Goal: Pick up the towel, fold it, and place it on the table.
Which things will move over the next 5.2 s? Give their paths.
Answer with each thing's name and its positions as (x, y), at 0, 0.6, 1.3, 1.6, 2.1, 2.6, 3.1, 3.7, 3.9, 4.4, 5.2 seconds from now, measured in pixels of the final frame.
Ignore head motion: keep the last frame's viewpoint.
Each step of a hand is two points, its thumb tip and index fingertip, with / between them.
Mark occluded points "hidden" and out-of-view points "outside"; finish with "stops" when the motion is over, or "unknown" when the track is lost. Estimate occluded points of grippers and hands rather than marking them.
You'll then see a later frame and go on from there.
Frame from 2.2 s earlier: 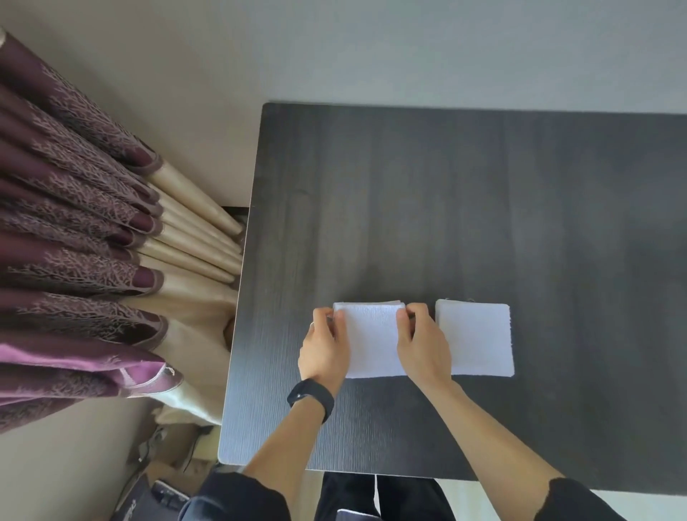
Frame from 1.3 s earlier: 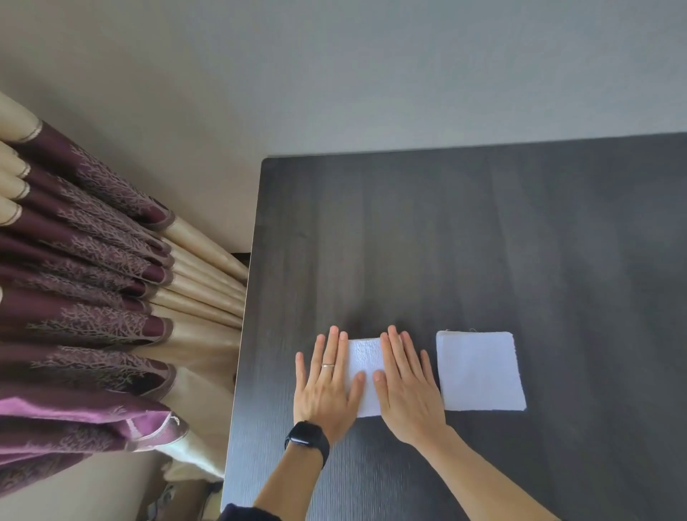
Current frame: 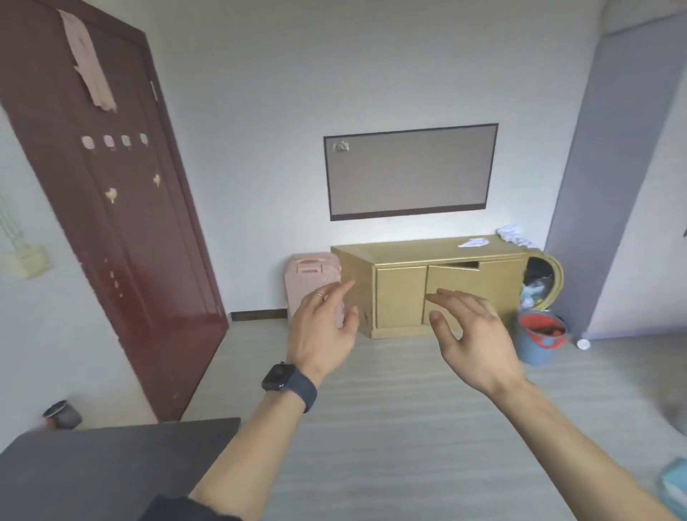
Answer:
white square towel: (474, 243) (474, 243) (474, 243) (474, 243) (474, 243) (474, 243) (474, 243) (472, 222) (477, 209) (466, 212) (451, 208)
left hand: (351, 307)/(351, 278) (455, 239)/(456, 223) (473, 208)/(473, 198) (469, 208)/(468, 201) (460, 216)/(459, 212) (462, 226)/(459, 224) (455, 243)/(450, 241) (461, 225)/(456, 223) (475, 209)/(474, 206) (455, 212)/(453, 216) (437, 207)/(437, 208)
right hand: (434, 315)/(426, 300) (525, 244)/(517, 239) (524, 201)/(522, 198) (512, 202)/(509, 199) (489, 211)/(487, 209) (487, 228)/(485, 228) (482, 237)/(485, 239) (478, 219)/(477, 219) (478, 207)/(477, 206) (478, 203)/(477, 203) (469, 204)/(468, 205)

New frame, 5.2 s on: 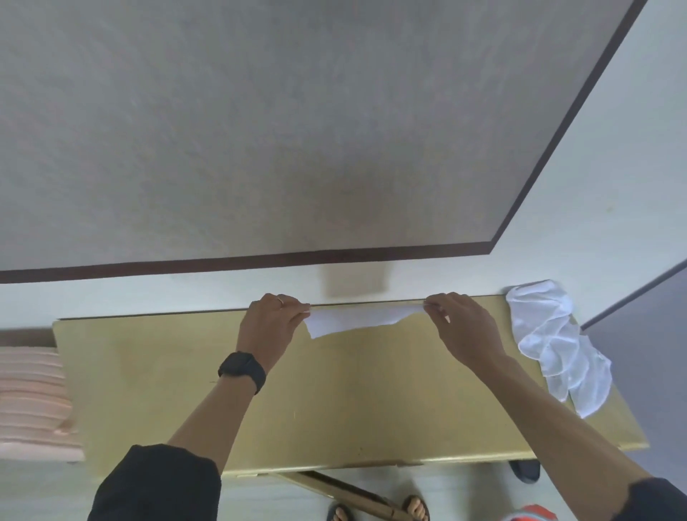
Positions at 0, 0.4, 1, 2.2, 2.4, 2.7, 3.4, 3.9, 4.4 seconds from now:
white square towel: (360, 318) (361, 383) (362, 431) (361, 424) (357, 425) (355, 425) (362, 422) (361, 420) (355, 394)
left hand: (302, 313)/(304, 313) (306, 448)/(313, 433) (312, 444)/(318, 442) (314, 403)/(318, 394) (329, 408)/(332, 401) (329, 399)/(330, 400) (346, 421)/(347, 398) (342, 427)/(339, 406) (338, 436)/(337, 422)
right hand: (432, 306)/(427, 305) (429, 409)/(424, 408) (419, 437)/(420, 439) (402, 400)/(398, 388) (381, 402)/(374, 393) (375, 397)/(372, 396) (382, 419)/(390, 401) (381, 415)/(388, 396) (354, 379)/(348, 363)

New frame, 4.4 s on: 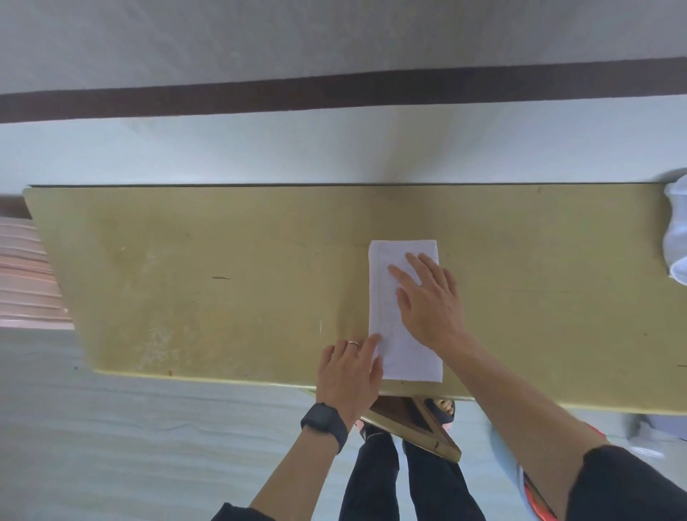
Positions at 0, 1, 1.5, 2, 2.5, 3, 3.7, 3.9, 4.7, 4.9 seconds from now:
white square towel: (404, 310) (408, 313) (408, 297) (404, 295) (409, 293) (409, 293) (411, 301) (412, 301) hidden hidden
left hand: (377, 360)/(376, 342) (384, 346)/(387, 339) (381, 269)/(378, 270) (378, 267)/(376, 270) (388, 290)/(375, 262) (398, 297)/(390, 261) (387, 290)/(383, 288) (386, 293)/(374, 282) unknown
right hand: (404, 291)/(397, 269) (442, 355)/(433, 344) (444, 268)/(440, 276) (435, 266)/(435, 270) (438, 283)/(450, 272) (425, 292)/(446, 261) (430, 294)/(434, 286) (436, 286)/(436, 282) unknown

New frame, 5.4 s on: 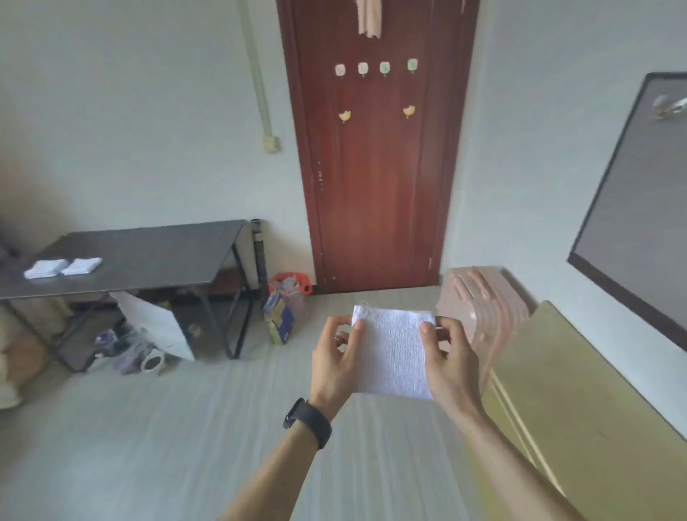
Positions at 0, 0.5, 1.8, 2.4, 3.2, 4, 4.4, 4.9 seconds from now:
white square towel: (393, 352) (68, 343) (2, 285) (39, 268) (78, 256) (83, 263) stops
left hand: (362, 321)/(362, 332) (24, 325)/(34, 335) outside (25, 261)/(28, 266) (71, 250)/(72, 255) (77, 257)/(80, 252) (82, 263)/(89, 260) (82, 264)/(88, 261)
right hand: (426, 324)/(427, 327) (106, 306)/(107, 309) (21, 271)/(23, 272) (55, 259)/(56, 261) (91, 248)/(92, 251) (94, 254)/(101, 255) (93, 262)/(104, 258) (92, 262)/(102, 260)

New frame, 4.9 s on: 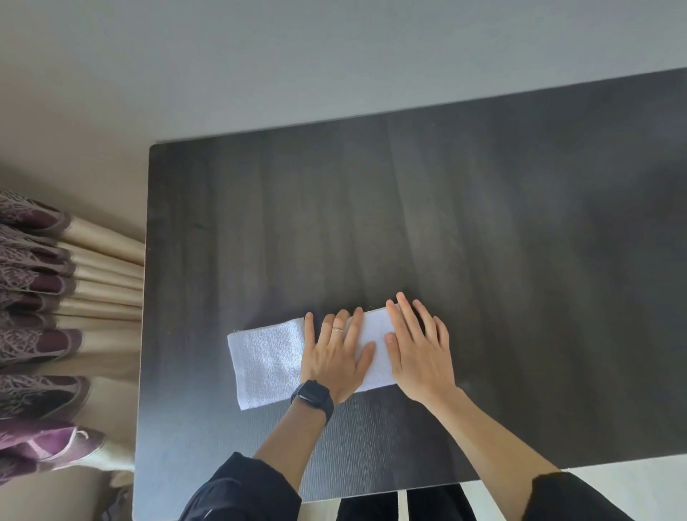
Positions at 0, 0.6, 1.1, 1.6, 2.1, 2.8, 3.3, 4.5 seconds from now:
left hand: (369, 343)/(352, 312) (478, 407)/(489, 360) outside unknown
right hand: (396, 333)/(397, 305) (593, 459)/(585, 415) unknown

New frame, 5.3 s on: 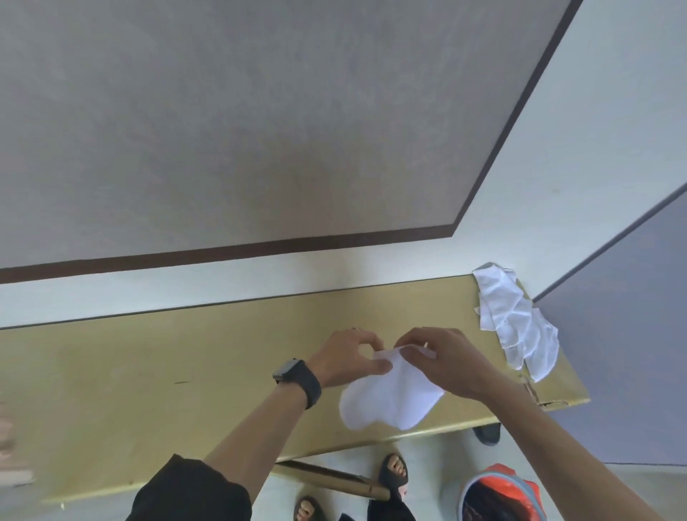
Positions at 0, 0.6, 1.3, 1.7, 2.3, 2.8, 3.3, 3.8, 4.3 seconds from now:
white square towel: (391, 391) (320, 368) (313, 327) (323, 414) (322, 395) (322, 395) (322, 394) (322, 388) (305, 372)
left hand: (389, 364)/(384, 356) (257, 342)/(261, 338) (255, 351)/(261, 353) (265, 504)/(270, 488) (274, 379)/(277, 375) (273, 374)/(277, 373) (275, 377)/(277, 376) (280, 398)/(284, 393) (291, 427)/(295, 412)
right hand: (407, 346)/(396, 348) (380, 336)/(374, 334) (380, 343)/(377, 339) (390, 464)/(386, 462) (366, 368)/(367, 367) (363, 365)/(362, 362) (361, 363)/(362, 361) (333, 386)/(342, 377) (325, 404)/(324, 386)

